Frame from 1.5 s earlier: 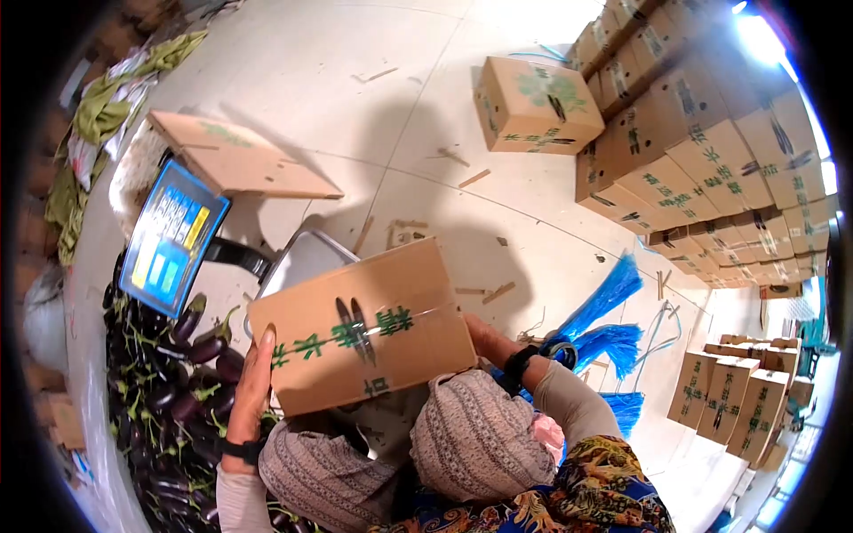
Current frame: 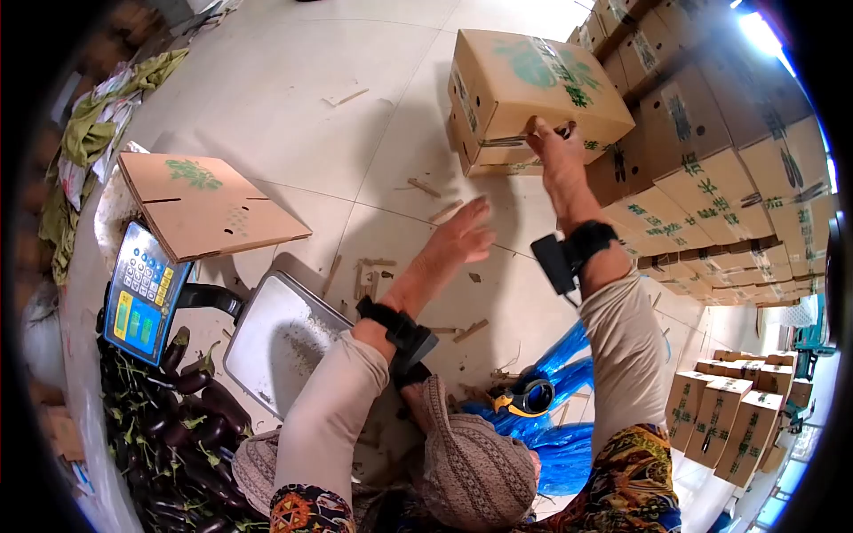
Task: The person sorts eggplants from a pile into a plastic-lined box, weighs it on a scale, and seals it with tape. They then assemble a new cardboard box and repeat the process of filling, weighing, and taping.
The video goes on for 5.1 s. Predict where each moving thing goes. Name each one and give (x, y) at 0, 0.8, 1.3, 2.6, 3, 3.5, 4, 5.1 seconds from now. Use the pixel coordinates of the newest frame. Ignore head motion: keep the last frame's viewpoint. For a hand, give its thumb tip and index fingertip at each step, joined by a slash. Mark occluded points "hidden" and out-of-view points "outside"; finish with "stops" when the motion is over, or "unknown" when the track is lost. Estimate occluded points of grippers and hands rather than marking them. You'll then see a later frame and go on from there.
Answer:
sealed cardboard box with green print: (537, 96) (532, 77) (521, 80) stops
foldable cardboard box with leaf logo: (207, 204) (207, 204) (207, 204) (211, 171) (311, 229) (288, 173) (230, 444) (281, 423)
left hand: (491, 233)/(484, 200) (378, 289)/(380, 274) (358, 284)/(356, 271) (173, 296)/(150, 280) (162, 347)/(153, 329) (103, 398)/(98, 375) (84, 450)/(85, 428) (141, 469)/(115, 426)
right hand: (534, 119)/(551, 114) (483, 117)/(484, 117) (433, 156)/(431, 155) (209, 204)/(221, 189) (333, 282)/(350, 258) (279, 349)/(313, 308) outside (281, 515)/(295, 499)

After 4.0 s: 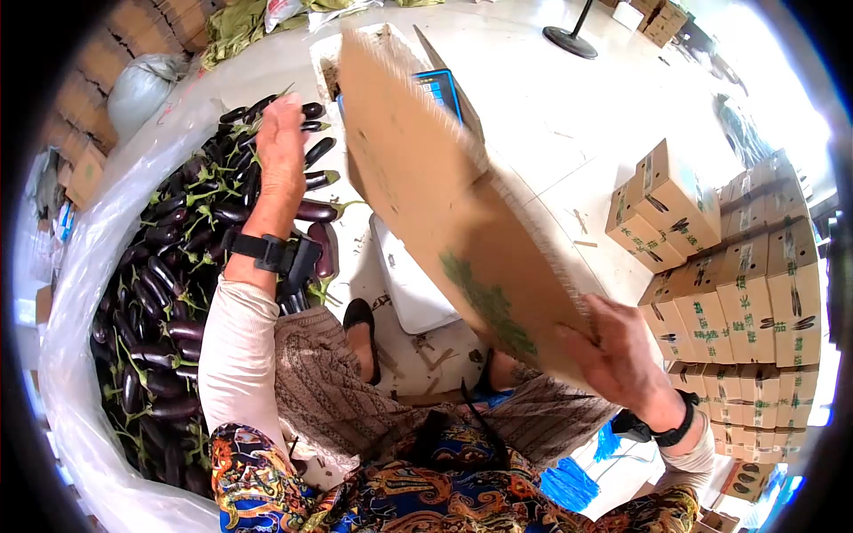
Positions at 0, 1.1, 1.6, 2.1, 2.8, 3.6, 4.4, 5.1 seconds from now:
foldable cardboard box with leaf logo: (460, 227) (438, 269) (439, 243) (446, 241) (453, 231) (442, 247) (442, 253) (394, 245)
left hand: (292, 98)/(297, 99) (342, 169)/(350, 129) (395, 207)/(384, 155) (383, 222)/(398, 198) (361, 189)/(351, 182) (356, 195)/(356, 198) (396, 184)/(395, 166) (399, 172)/(394, 165)
right hand: (571, 332)/(587, 330) (526, 270)/(527, 274) (475, 201)/(483, 169) (439, 248)/(405, 217) (492, 199)/(460, 174) (451, 275)/(458, 210) (456, 272)/(460, 211) (572, 400)/(577, 396)

